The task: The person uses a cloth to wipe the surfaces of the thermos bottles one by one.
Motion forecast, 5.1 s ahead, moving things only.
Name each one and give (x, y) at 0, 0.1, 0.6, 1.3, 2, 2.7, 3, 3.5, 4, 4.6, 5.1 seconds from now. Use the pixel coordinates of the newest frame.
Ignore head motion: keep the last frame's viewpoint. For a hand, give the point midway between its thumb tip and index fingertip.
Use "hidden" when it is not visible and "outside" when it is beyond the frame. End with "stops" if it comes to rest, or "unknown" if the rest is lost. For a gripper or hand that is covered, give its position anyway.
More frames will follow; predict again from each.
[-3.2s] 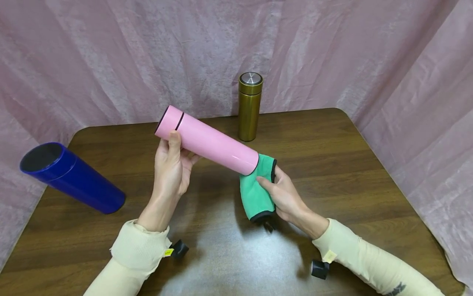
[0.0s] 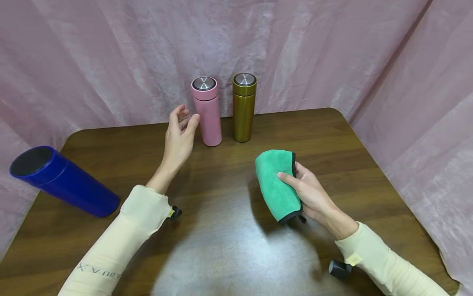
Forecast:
blue thermos bottle: (72, 186) (72, 186) (72, 186) (72, 186) (72, 186) (72, 184) (77, 181) (109, 171) (146, 168) (190, 167) (217, 169)
green cloth with black trim: (278, 185) (279, 183) (280, 181) (280, 180) (281, 181) (288, 177) (289, 176) (292, 173) (293, 170) stops
left hand: (188, 111) (186, 118) (169, 151) (129, 190) unknown
right hand: (275, 169) (276, 168) (277, 165) (277, 164) (279, 166) (285, 162) (286, 160) (289, 157) (291, 154) stops

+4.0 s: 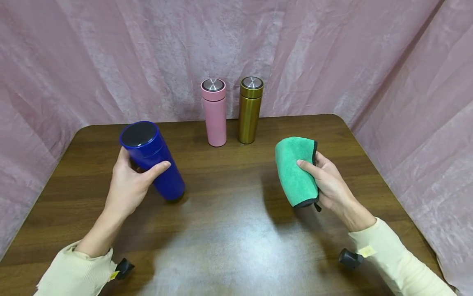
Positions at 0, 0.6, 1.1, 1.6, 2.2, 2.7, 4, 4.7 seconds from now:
blue thermos bottle: (157, 163) (199, 164) (224, 167) (232, 168) (232, 169) (231, 170) (231, 182) (232, 169)
green cloth with black trim: (296, 171) (296, 171) (298, 172) (296, 168) (278, 141) (259, 147) (253, 165) (234, 147)
left hand: (156, 149) (201, 152) (227, 157) (235, 161) stops
right hand: (295, 156) (295, 156) (296, 157) (295, 149) (274, 122) (250, 126) (241, 156) (217, 135)

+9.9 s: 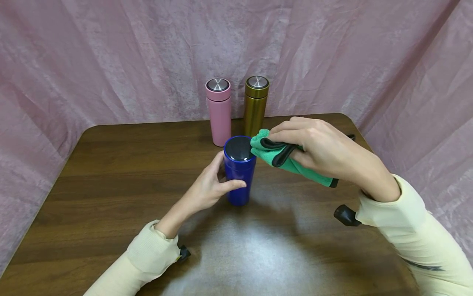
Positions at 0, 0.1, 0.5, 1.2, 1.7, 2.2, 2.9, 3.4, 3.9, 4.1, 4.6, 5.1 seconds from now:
green cloth with black trim: (285, 158) (286, 160) (280, 169) (278, 168) (272, 163) (245, 156) (250, 135) (265, 131) (266, 148) (267, 151) (269, 158) (265, 176)
right hand: (273, 146) (273, 149) (270, 160) (266, 158) (261, 153) (232, 147) (235, 121) (256, 114) (256, 131) (256, 134) (259, 141) (257, 160)

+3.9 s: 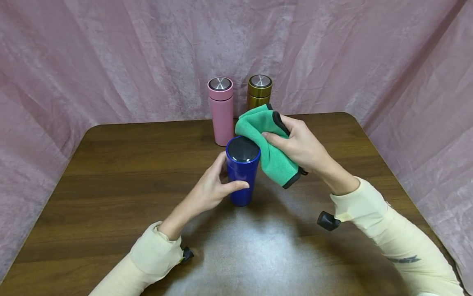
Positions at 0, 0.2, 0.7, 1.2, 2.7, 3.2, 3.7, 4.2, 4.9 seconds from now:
blue thermos bottle: (242, 173) (242, 173) (242, 173) (241, 172) (238, 172) (237, 171) (236, 170) (235, 164) (229, 161)
green cloth with black trim: (269, 148) (270, 151) (272, 159) (268, 177) (264, 193) (267, 182) (264, 182) (257, 187) (251, 190)
left hand: (241, 167) (241, 167) (241, 167) (241, 166) (240, 163) (238, 156) (238, 157) (235, 152) (225, 139)
right hand: (259, 131) (259, 134) (262, 142) (260, 160) (264, 172) (268, 159) (264, 161) (256, 168) (251, 173)

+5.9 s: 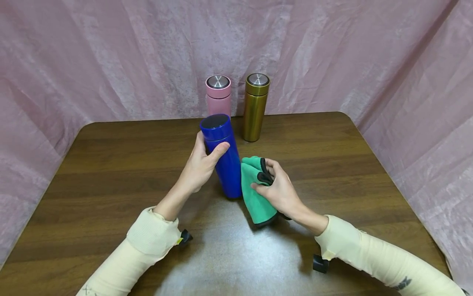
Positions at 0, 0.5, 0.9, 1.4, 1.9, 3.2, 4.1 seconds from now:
blue thermos bottle: (225, 158) (224, 159) (220, 153) (222, 144) (229, 154) (227, 154) (218, 151)
green cloth with black trim: (257, 192) (247, 175) (239, 172) (237, 176) (233, 186) (231, 207) (236, 210)
left hand: (220, 135) (220, 135) (222, 136) (222, 137) (224, 136) (222, 130) (205, 124)
right hand: (254, 173) (248, 164) (247, 165) (241, 171) (226, 178) (228, 202) (232, 204)

